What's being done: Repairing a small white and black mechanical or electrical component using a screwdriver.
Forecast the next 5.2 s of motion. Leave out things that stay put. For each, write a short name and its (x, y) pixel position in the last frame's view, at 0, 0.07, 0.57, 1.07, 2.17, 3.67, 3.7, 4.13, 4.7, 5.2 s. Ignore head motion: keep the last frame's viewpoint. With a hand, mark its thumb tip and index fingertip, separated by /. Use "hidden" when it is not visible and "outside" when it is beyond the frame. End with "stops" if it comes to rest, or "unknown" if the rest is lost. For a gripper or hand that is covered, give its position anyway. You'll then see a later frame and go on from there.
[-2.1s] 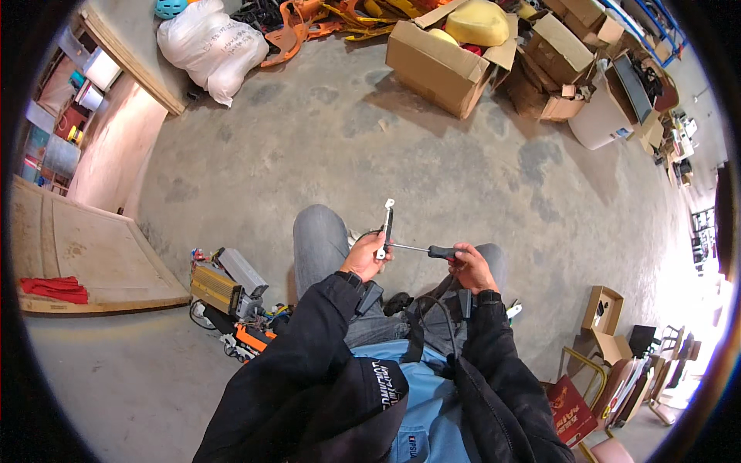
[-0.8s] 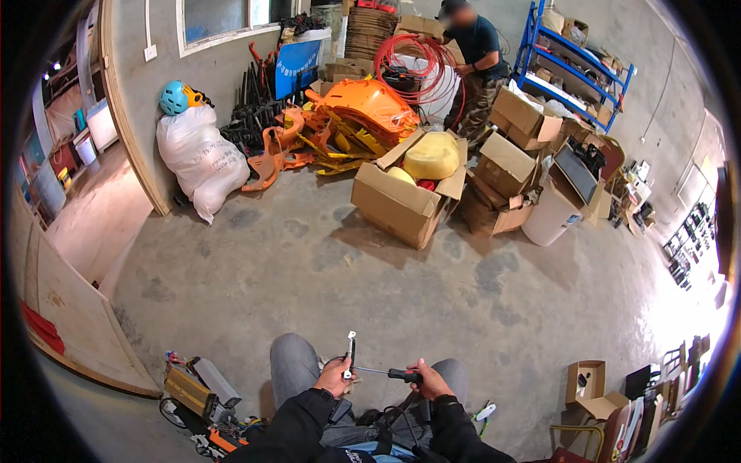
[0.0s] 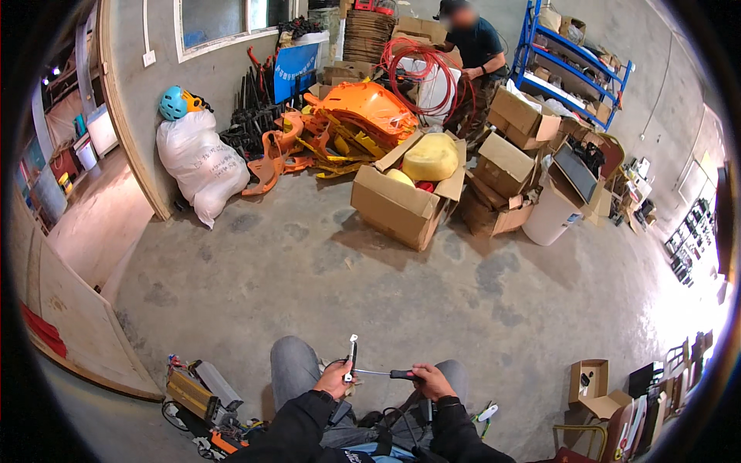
black-handled screwdriver: (391, 374) (391, 373) (391, 373) (391, 373) (395, 370) (394, 373) (394, 373) (402, 361) (381, 351) (364, 361)
right hand: (416, 367)/(411, 368) (417, 367)/(412, 367) (416, 368)/(412, 368) (417, 367)/(412, 368) (425, 361)/(417, 363) (419, 367)/(417, 364) (418, 368)/(416, 365) (428, 359)/(421, 361) (372, 369)/(375, 366) (361, 373)/(368, 368)

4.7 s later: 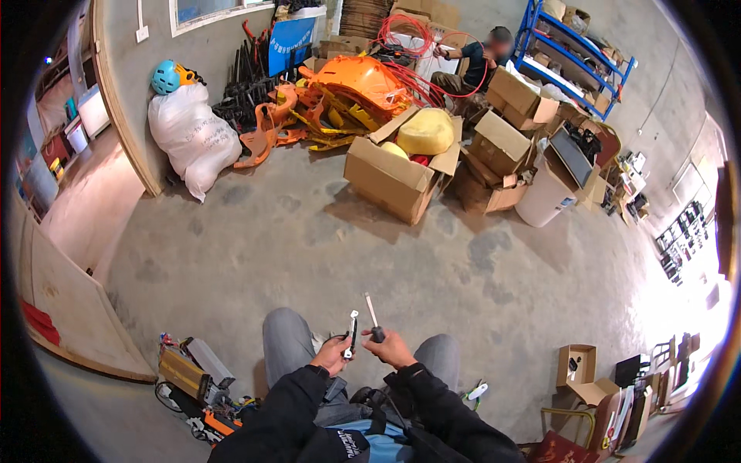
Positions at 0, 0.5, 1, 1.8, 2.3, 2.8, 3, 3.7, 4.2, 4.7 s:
black-handled screwdriver: (375, 325) (358, 335) (359, 335) (358, 338) (361, 333) (358, 339) (358, 338) (357, 339) (359, 338) (382, 329)

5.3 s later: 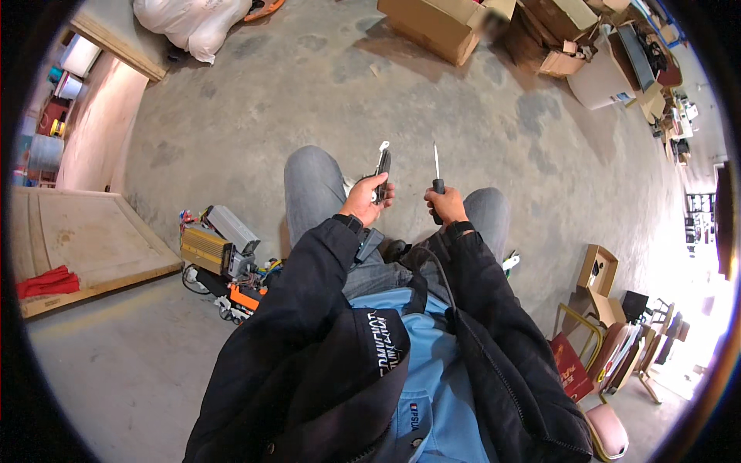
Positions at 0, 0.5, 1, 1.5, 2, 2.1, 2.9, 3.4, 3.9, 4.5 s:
black-handled screwdriver: (438, 181) (460, 178) (458, 179) (431, 177) (424, 177) (428, 176) (445, 174) (438, 169) (429, 173) (505, 176)
black and white component with cable: (382, 171) (385, 171) (388, 168) (389, 164) (396, 170) (398, 170) (406, 192) (403, 199) (398, 206) (394, 183)
left hand: (384, 174)/(388, 181) (380, 174)/(390, 177) (379, 173)/(393, 174) (382, 173)/(393, 174) (392, 183)/(396, 185) (380, 174)/(380, 168) (384, 181)/(392, 179) (395, 184)/(411, 187) (396, 195)/(408, 194) (388, 181)/(395, 172)
right hand: (427, 195)/(428, 197) (444, 186)/(443, 188) (444, 185)/(442, 187) (420, 189)/(418, 187) (408, 190)/(411, 191) (412, 190)/(415, 190) (430, 191)/(432, 183) (429, 190)/(427, 179) (419, 193)/(417, 182) (506, 193)/(505, 187)

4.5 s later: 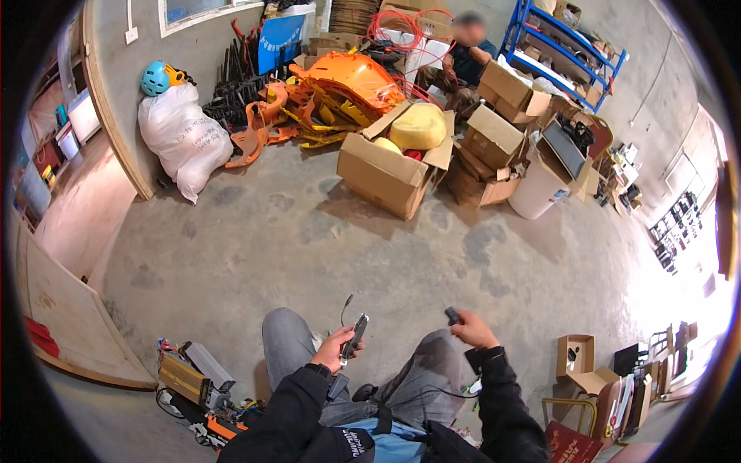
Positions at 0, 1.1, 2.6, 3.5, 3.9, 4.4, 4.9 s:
black-handled screwdriver: (452, 315) (386, 345) (371, 317) (361, 339) stops
black and white component with cable: (355, 336) (346, 329) (329, 312) (330, 318) stops
left hand: (350, 334)/(356, 327) (338, 324)/(344, 318) (326, 307)/(332, 300) (327, 315)/(333, 309) stops
right hand: (454, 328)/(453, 324) (412, 344)/(409, 342) (388, 333)/(382, 327) (375, 349)/(369, 343) stops

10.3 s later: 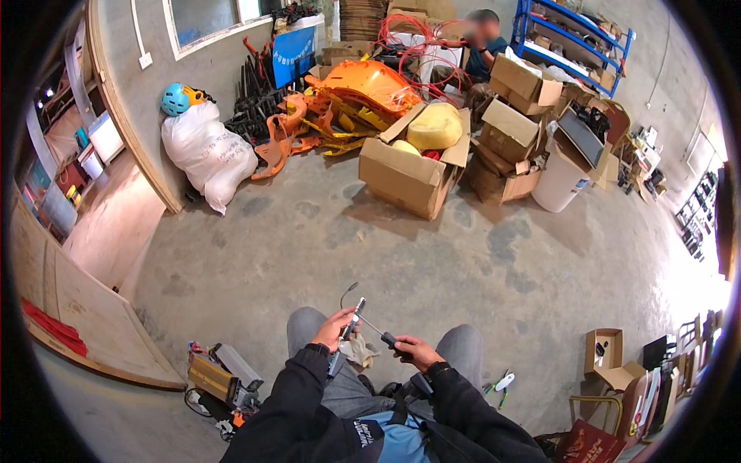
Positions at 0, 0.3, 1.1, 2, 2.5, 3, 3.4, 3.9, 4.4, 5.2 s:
black-handled screwdriver: (384, 336) (384, 336) (384, 335) (386, 337) (398, 328) (390, 336) stops
right hand: (398, 344)/(393, 341) (398, 344)/(393, 340) (398, 343)/(393, 340) (399, 346)/(395, 342) (416, 336)/(412, 332) (412, 339)/(406, 337) (411, 340)/(404, 337) (409, 344)/(405, 338) (418, 332)/(409, 339) (414, 337)/(410, 337)

